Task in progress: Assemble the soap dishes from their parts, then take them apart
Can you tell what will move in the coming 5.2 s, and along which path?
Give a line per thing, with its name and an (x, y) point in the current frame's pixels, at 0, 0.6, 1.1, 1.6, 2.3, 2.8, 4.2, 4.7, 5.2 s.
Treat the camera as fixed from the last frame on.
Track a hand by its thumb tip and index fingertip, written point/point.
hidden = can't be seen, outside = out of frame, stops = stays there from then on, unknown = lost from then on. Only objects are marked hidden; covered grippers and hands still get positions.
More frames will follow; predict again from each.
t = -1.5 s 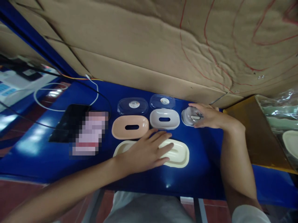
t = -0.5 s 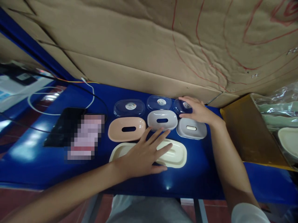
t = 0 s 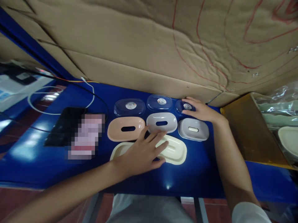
grey slotted soap tray: (193, 129) (194, 132) (205, 126) (192, 122) (187, 121) (191, 125) stops
cream soap dish base: (122, 152) (122, 152) (122, 152) (122, 152) (122, 152) (122, 152) (131, 158) (124, 157) (122, 156)
cream soap dish base: (171, 150) (171, 150) (171, 150) (171, 150) (171, 150) (171, 151) (168, 150) (160, 155) (160, 155)
cream soap dish base: hidden hidden (198, 147) (198, 147) (198, 147) (204, 151) (201, 151) stops
left hand: (165, 158)/(167, 144) (167, 161)/(165, 149) (167, 160)/(166, 149) (167, 160)/(166, 149) (167, 161)/(167, 149) (167, 153)/(168, 136) (137, 168)/(141, 157) (128, 166)/(127, 154) (116, 167)/(107, 151)
right hand: (183, 112)/(180, 101) (195, 144)/(190, 134) (204, 139)/(200, 132) (194, 132)/(189, 128) (190, 133)/(184, 124) (200, 157)/(202, 135) (181, 158)/(168, 147) (144, 147)/(136, 133) (129, 144)/(122, 122)

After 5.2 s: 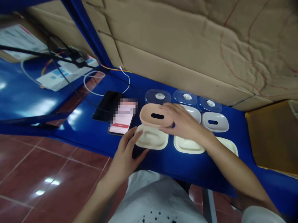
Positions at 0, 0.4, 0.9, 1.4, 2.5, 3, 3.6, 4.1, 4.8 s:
peach slotted soap tray: (156, 116) (153, 131) (155, 133) (155, 132) (154, 125) (153, 99) stops
grey slotted soap tray: (191, 114) (191, 114) (191, 114) (191, 114) (191, 114) (191, 114) (189, 114) (189, 128) (186, 133)
cream soap dish base: (152, 138) (153, 138) (155, 134) (155, 132) hidden hidden hidden hidden hidden
cream soap dish base: (189, 142) (189, 142) (189, 142) (189, 142) (189, 142) (189, 142) (192, 141) (189, 136) (186, 133)
clear lid with sticker: (158, 97) (158, 97) (158, 97) (157, 98) (155, 122) (154, 96) stops
left hand: (145, 146)/(143, 130) (146, 142)/(140, 125) (148, 143)/(148, 131) (148, 143)/(145, 128) (146, 141)/(141, 124) (149, 146)/(153, 134) (180, 149)/(188, 133) (176, 137)/(185, 123) (174, 140)/(180, 134)
right hand: (159, 129)/(155, 109) (159, 145)/(154, 125) (161, 139)/(154, 120) (159, 110)/(155, 91) (156, 135)/(153, 115) (162, 108)/(161, 90) (192, 125)/(192, 109) (195, 140)/(193, 123) (190, 146)/(187, 128)

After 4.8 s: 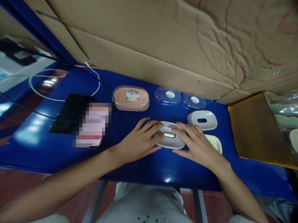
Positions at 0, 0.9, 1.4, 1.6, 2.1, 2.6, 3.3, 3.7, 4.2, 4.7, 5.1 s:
grey slotted soap tray: (169, 135) (166, 132) (167, 130) (167, 131) (165, 129) (166, 108) stops
grey slotted soap tray: (203, 120) (203, 120) (203, 120) (203, 120) (203, 120) (203, 120) (203, 120) (195, 118) (191, 131) (185, 137) (183, 134)
cream soap dish base: (212, 144) (212, 144) (212, 144) (212, 144) (212, 144) (212, 144) (197, 147) (182, 143) (186, 143) (184, 138) (182, 134)
clear lid with sticker: (168, 96) (170, 104) (172, 122) (168, 128) (166, 127) (167, 106) stops
left hand: (158, 144)/(164, 137) (159, 142)/(159, 134) (158, 136)/(162, 123) (158, 137)/(163, 123) (159, 139)/(166, 132) (158, 140)/(168, 133) (175, 163)/(184, 154) (171, 154)/(169, 154) (171, 145)/(182, 137) (171, 146)/(178, 140) (168, 142)/(177, 138)
right hand: (175, 148)/(170, 129) (172, 116)/(172, 101) (174, 135)/(172, 115) (172, 143)/(168, 121) (169, 140)/(165, 121) (184, 124)/(182, 107) (192, 141)/(188, 130) (195, 132)/(198, 115) (192, 145)/(193, 124) (182, 151)/(183, 130) (183, 147)/(181, 129)

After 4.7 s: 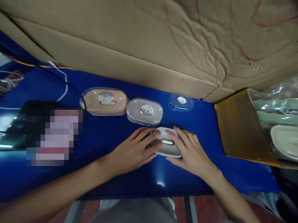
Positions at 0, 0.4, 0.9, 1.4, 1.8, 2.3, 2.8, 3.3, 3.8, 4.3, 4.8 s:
grey slotted soap tray: (168, 142) (166, 139) (167, 143) (167, 143) (164, 136) (163, 137) (161, 137) (162, 137) (173, 135) (174, 135) (172, 133)
clear lid with sticker: (181, 102) (181, 102) (181, 102) (182, 116) (174, 131) (164, 135) (162, 134) (163, 135) (174, 133) (174, 132) (173, 131)
left hand: (154, 152)/(162, 144) (152, 148)/(161, 142) (156, 152)/(162, 144) (156, 156)/(161, 146) (154, 145)/(161, 132) (154, 147)/(161, 132) (154, 147)/(159, 132) (153, 148)/(159, 132) (145, 130)/(152, 119) (144, 123)/(144, 105) (145, 128)/(148, 109)
right hand: (167, 156)/(168, 133) (168, 151)/(165, 133) (180, 130)/(183, 112) (182, 126)/(187, 111) (180, 141)/(179, 123) (172, 149)/(168, 134) (170, 149)/(166, 133) (170, 149)/(167, 134) (178, 145)/(177, 131) (176, 141)/(176, 127) (174, 142)/(171, 131)

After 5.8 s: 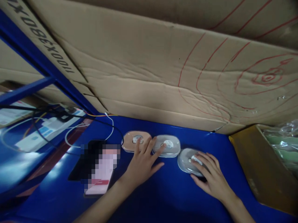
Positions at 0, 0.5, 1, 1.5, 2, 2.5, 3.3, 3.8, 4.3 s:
peach slotted soap tray: (136, 142) (136, 143) (150, 161) (154, 170) (154, 170) (154, 168) (151, 167) (149, 161) (149, 157)
grey slotted soap tray: (166, 146) (166, 146) (179, 158) (182, 163) (184, 162) (183, 162) (186, 163) stops
grey slotted soap tray: (192, 162) (197, 169) (220, 179) stops
cream soap dish base: hidden hidden hidden hidden hidden hidden hidden (150, 178) (150, 184)
clear lid with sticker: (137, 140) (136, 141) (150, 158) (154, 149) (152, 136) stops
clear lid with sticker: (167, 144) (167, 144) (179, 156) (182, 161) (183, 160) (182, 159) (187, 157) stops
clear lid with sticker: (193, 160) (197, 167) (220, 177) stops
left hand: (162, 162)/(165, 144) (155, 155)/(154, 138) (157, 174)/(162, 154) (159, 160)/(158, 142) (156, 143)/(156, 130) (154, 183)/(159, 162) (153, 180)/(153, 166) (152, 172)/(150, 158) (154, 168)/(151, 155)
right hand: (194, 173)/(190, 162) (198, 178)/(194, 166) (176, 165)/(171, 144) (177, 170)/(171, 151) (184, 173)/(173, 150) (182, 171)/(173, 149) (174, 181)/(167, 165) (163, 205)/(155, 185) outside/(148, 205)

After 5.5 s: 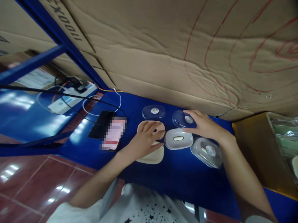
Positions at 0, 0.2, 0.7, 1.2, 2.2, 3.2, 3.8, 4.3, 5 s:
grey slotted soap tray: (207, 152) (207, 152) (207, 152) (207, 152) (207, 152) (207, 152) (217, 160) (216, 161) (214, 143)
cream soap dish base: hidden hidden hidden (178, 145) (177, 156) stops
clear lid with sticker: (208, 151) (208, 151) (208, 151) (208, 151) (208, 151) (205, 124) stops
left hand: (162, 144)/(165, 134) (173, 152)/(176, 140) (172, 149)/(176, 141) (173, 146)/(179, 139) (174, 180)/(180, 167) (168, 171)/(174, 166) (188, 178)/(193, 174) (203, 193)/(205, 190) (201, 189)/(205, 185)
right hand: (183, 129)/(182, 112) (180, 124)/(179, 109) (182, 145)/(179, 134) (180, 147)/(175, 140) (182, 145)/(178, 136) (206, 133)/(205, 122) (210, 171)/(205, 160) (211, 173)/(206, 161) (209, 152)/(205, 145)

